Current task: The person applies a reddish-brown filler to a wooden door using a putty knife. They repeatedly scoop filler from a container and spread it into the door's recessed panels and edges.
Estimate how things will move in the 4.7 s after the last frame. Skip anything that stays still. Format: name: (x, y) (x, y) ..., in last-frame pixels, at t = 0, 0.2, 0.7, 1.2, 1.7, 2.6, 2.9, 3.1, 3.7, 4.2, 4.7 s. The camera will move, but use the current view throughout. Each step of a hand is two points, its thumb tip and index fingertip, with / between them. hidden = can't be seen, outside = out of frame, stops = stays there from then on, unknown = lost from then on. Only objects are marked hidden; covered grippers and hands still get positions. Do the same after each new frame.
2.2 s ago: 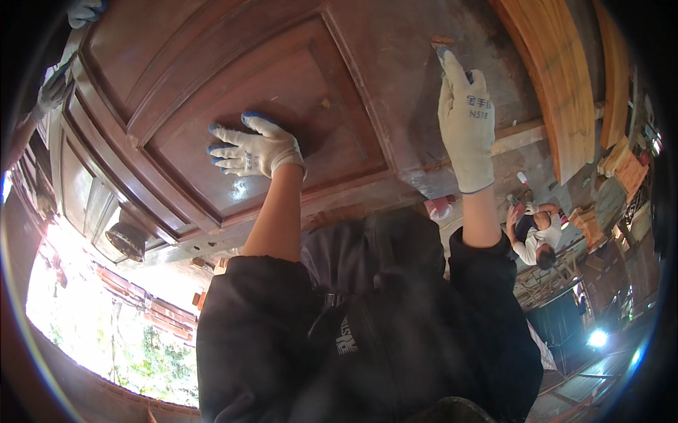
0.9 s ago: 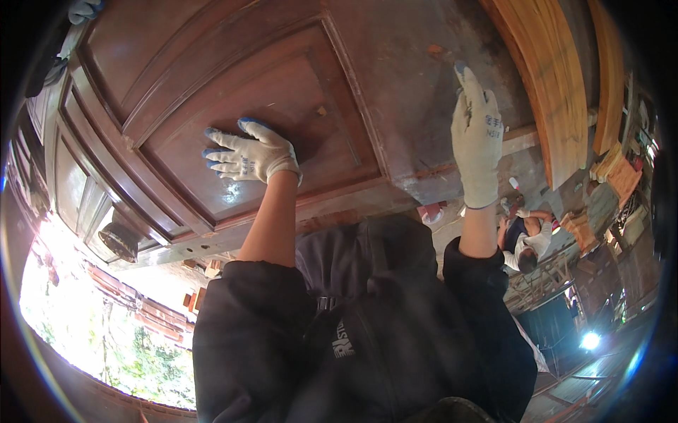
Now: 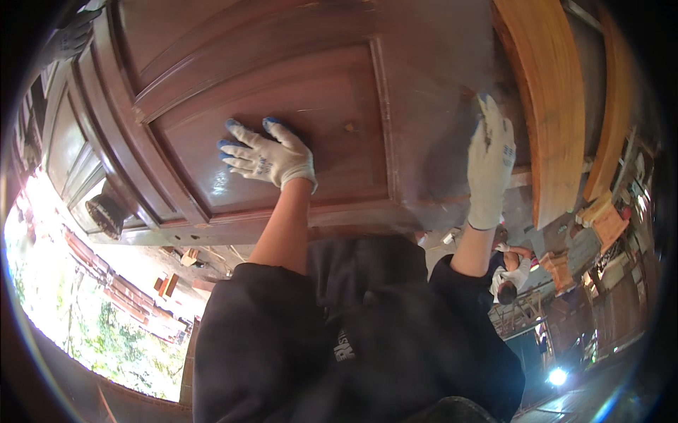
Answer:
narrow metal putty knife: (480, 104) (480, 98) (477, 97) (457, 104) (467, 96) (515, 127) (512, 137) (508, 138) outside hidden hidden
right hand: (482, 122)/(485, 96) (480, 120)/(483, 93) (482, 121)/(479, 99) (468, 131)/(467, 108) (470, 125)/(473, 102) (512, 132)/(521, 123) (507, 137)/(515, 132) (503, 141)/(514, 138) outside unknown

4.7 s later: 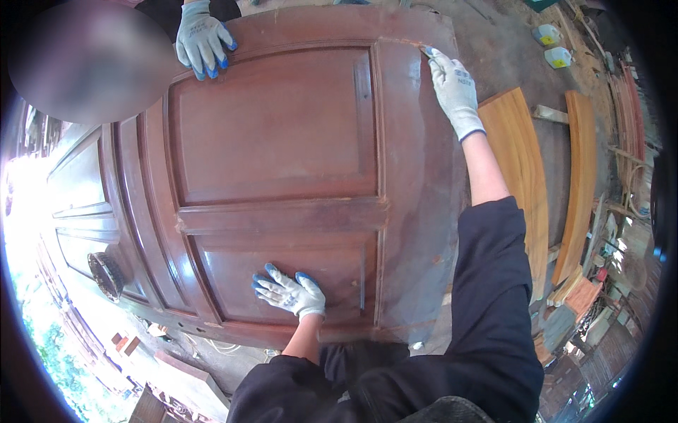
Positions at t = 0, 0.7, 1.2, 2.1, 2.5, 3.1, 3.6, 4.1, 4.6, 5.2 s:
narrow metal putty knife: (426, 51) (444, 50) (450, 52) (451, 54) (445, 46) (430, 46) (408, 271) (383, 394) outside (181, 356)
right hand: (434, 60)/(433, 47) (446, 64)/(447, 51) (451, 64)/(452, 52) (455, 61)/(455, 51) (446, 57)/(446, 47) (434, 54)/(434, 44) (416, 286)/(411, 275) (401, 402)/(382, 389) outside (181, 360)/(185, 352)

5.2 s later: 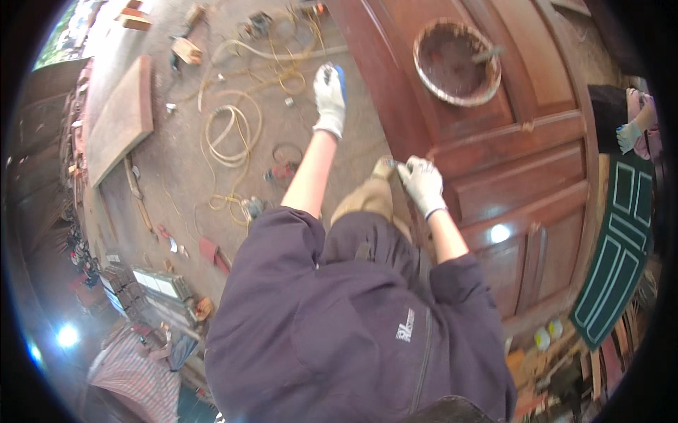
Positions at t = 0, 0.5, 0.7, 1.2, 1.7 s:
narrow metal putty knife: (396, 164) (391, 148) (394, 153) (479, 124) (448, 67)
left hand: (332, 76)/(332, 69) (314, 183)/(314, 181) (329, 163)/(330, 159) (350, 100)/(341, 99) (371, 83)/(352, 88)
right hand: (399, 167)/(409, 170) (402, 157)/(399, 148) (406, 162)/(393, 154) (477, 130)/(475, 120) (456, 68)/(458, 67)

